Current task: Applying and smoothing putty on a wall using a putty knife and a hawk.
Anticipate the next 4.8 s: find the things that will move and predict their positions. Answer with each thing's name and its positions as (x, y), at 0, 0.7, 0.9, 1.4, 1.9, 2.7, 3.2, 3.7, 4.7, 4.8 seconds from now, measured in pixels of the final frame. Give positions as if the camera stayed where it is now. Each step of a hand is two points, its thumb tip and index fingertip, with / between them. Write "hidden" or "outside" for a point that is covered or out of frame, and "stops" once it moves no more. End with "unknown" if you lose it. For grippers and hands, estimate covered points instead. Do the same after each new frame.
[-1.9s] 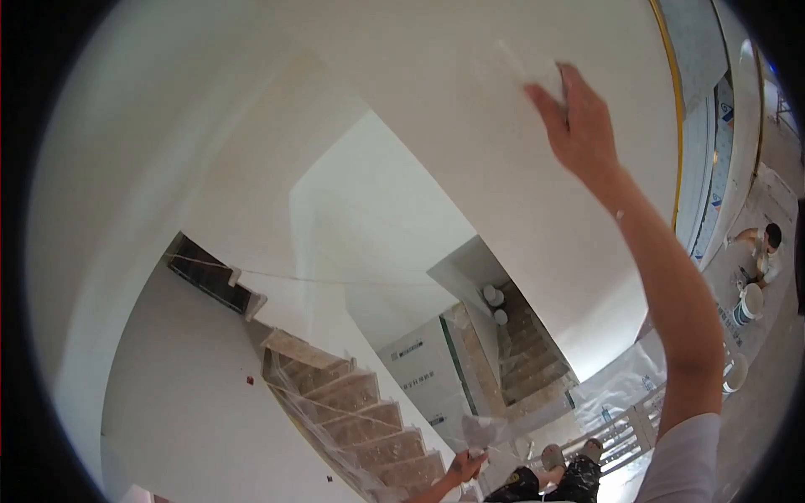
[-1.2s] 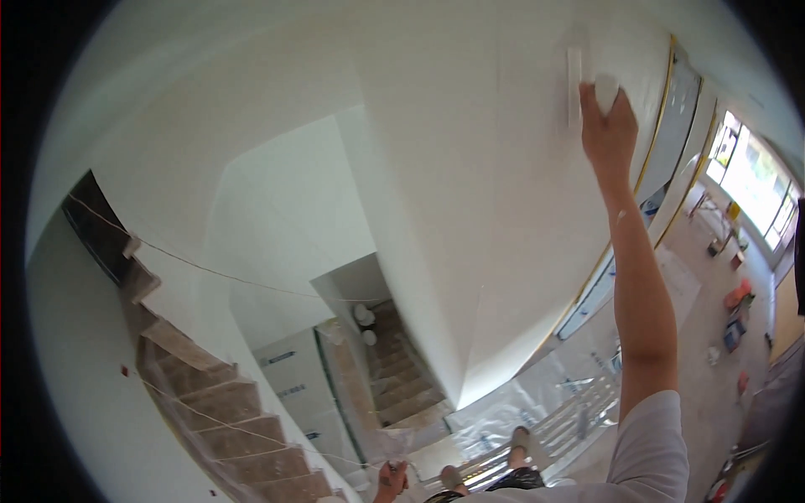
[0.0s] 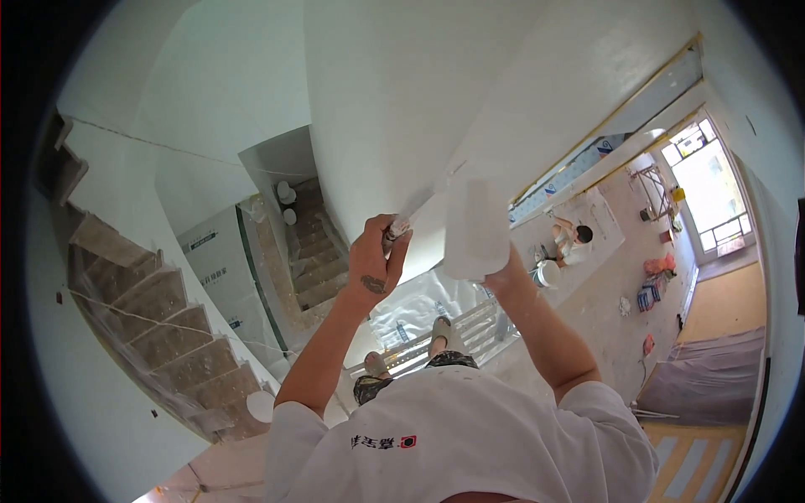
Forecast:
translucent white plastic trowel: (477, 226) (535, 246) (501, 270) (531, 267) hidden outside (548, 59) (626, 255) hidden hidden
metal putty knife: (410, 209) (436, 274) (452, 282) (473, 242) (426, 321) (414, 314) (411, 310) (528, 275) (493, 279) (493, 280)
left hand: (408, 235)/(395, 225) (405, 299)/(409, 306) (423, 312)/(429, 318) (438, 262)/(432, 246) (423, 339)/(419, 333) (410, 337)/(406, 335) (409, 334)/(408, 335) (486, 308)/(496, 316) (476, 303)/(473, 289) (476, 303)/(471, 290)
right hand: (484, 230)/(466, 212) (512, 240)/(516, 223) (494, 261)/(499, 263) (505, 281)/(518, 244) unknown

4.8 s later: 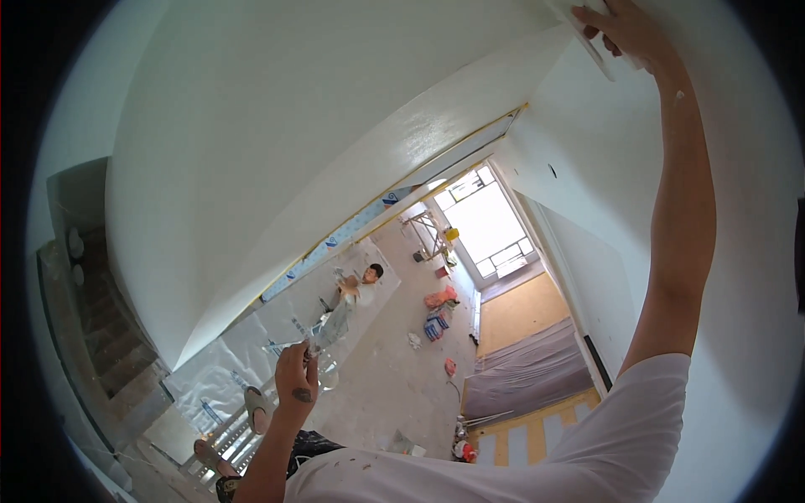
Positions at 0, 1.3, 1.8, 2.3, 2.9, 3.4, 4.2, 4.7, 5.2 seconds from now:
translucent white plastic trowel: (587, 28) (440, 294) (508, 205) (520, 66) (498, 85) (398, 141) (432, 288) (521, 113) (489, 89)
metal putty knife: (327, 331) (389, 289) (326, 307) (302, 362) (275, 361) (270, 344) (360, 293) (316, 327) (292, 362)
left hand: (314, 358)/(308, 345) (366, 336)/(368, 333) (305, 337)/(298, 322) (292, 377)/(284, 369) (273, 375)/(265, 369) (270, 377)/(267, 376) (349, 335)/(344, 326) (304, 356)/(297, 344) (301, 375)/(294, 365)
right hand: (579, 20)/(596, 17) (450, 297)/(435, 281) (506, 223)/(487, 184) (508, 54)/(519, 58) (488, 60)/(510, 47) (418, 136)/(434, 126) (442, 293)/(424, 279) (529, 99)/(521, 98) (478, 68)/(495, 57)

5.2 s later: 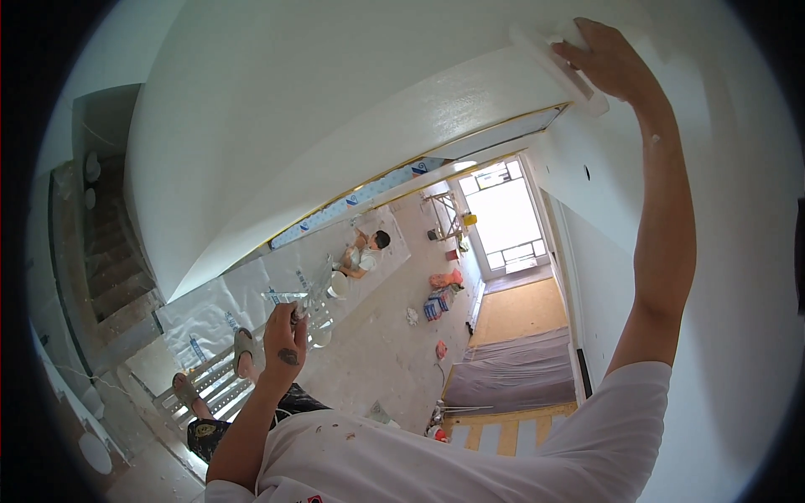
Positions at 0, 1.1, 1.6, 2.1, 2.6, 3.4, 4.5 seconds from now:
translucent white plastic trowel: (561, 65) (439, 262) (611, 32) (566, 45) (423, 95) (515, 65) (578, 53)
metal putty knife: (294, 304) (381, 292) (309, 285) (295, 289) (290, 298) (239, 303) (217, 313)
left hand: (302, 320)/(296, 308) (348, 314)/(354, 326) (296, 316)/(306, 328) (278, 322)/(290, 334) (274, 332)/(287, 342) (231, 340)/(248, 344) (209, 350)/(224, 357)
right hand: (555, 42)/(571, 39) (447, 276)/(443, 255) (619, 34)/(636, 22) (562, 19)/outside (426, 105)/(426, 102) (520, 65)/(531, 72) (585, 59)/(582, 66)

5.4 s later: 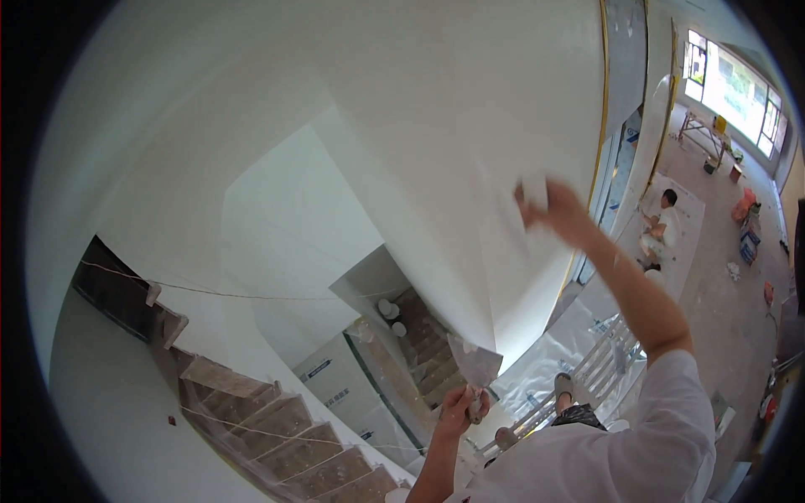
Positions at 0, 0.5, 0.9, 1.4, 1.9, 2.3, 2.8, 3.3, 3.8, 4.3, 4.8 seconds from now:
translucent white plastic trowel: (516, 201) (506, 152) (443, 55) (508, 26) outside outside outside (472, 7) (560, 259) (546, 291) (521, 299)
metal putty knife: (475, 367) (453, 364) (460, 367) (523, 310) (506, 330) (497, 344) (488, 350) (484, 359) (498, 321) (473, 313) (469, 323)
left hand: (467, 389)/(480, 393) (449, 391)/(467, 388) (462, 395)/(474, 392) (532, 334)/(542, 341) (518, 352)/(528, 356) (507, 367)/(517, 371) (497, 374)/(508, 378) (489, 384)/(499, 386) (491, 353)/(496, 354) (462, 355)/(465, 352) (462, 366)/(461, 362)
right hand: (518, 205)/(516, 197) (517, 159)/(530, 149) (474, 67)/(481, 48) (526, 30)/(521, 16) outside outside outside (500, 16)/outside (560, 274)/(553, 265) (560, 304)/(552, 281) (541, 320)/(535, 291)

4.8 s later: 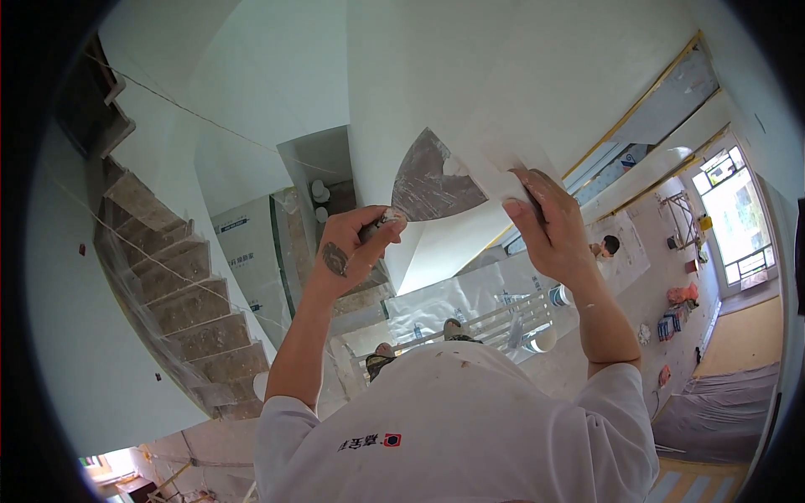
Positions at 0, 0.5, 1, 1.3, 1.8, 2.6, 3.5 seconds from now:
translucent white plastic trowel: (501, 174) (634, 7) outside outside outside (500, 178) outside
metal putty knife: (428, 185) (386, 237) (368, 257) (359, 263) (356, 270) (457, 219) (429, 208)
left hand: (401, 225)/(399, 224) (368, 268)/(372, 279) (357, 288)/(359, 303) (349, 292)/(353, 307) (348, 298)/(352, 314) (425, 252)/(433, 269) (414, 235)/(427, 246)
right hand: (511, 203)/(517, 175) (654, 6)/outside outside unknown

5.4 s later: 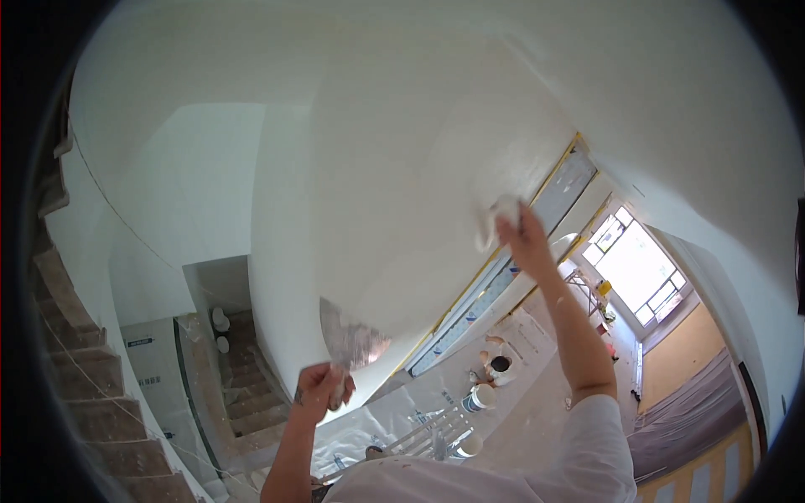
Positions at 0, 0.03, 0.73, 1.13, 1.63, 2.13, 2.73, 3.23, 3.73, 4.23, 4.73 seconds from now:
translucent white plastic trowel: (496, 216) (496, 212) (434, 344) (418, 358) (511, 175) (509, 55) (478, 233) (470, 326) (443, 313) (423, 345) (469, 226)
metal putty knife: (348, 340) (347, 334) (326, 306) (332, 318) (306, 364) (309, 378) (366, 353) (398, 343) (398, 360) (348, 340) (392, 391)
left hand: (332, 368)/(344, 380) (334, 364)/(343, 375) (314, 335)/(305, 320) (304, 342)/(296, 327) (298, 391)/(288, 379) (305, 402)/(295, 393) (352, 382)/(362, 389) (367, 365)/(379, 375) (379, 385)/(383, 393) (322, 360)/(326, 357) (374, 405)/(376, 403)
right hand: (483, 243)/(488, 227) (494, 226)/(494, 215) (432, 342)/(413, 336) (422, 344)/(404, 338) (511, 181)/(524, 160) (528, 69)/(537, 64) (483, 241)/(482, 233) (470, 320)/(451, 306) (450, 318)/(440, 294) (428, 329)/(423, 337) (477, 237)/(485, 220)

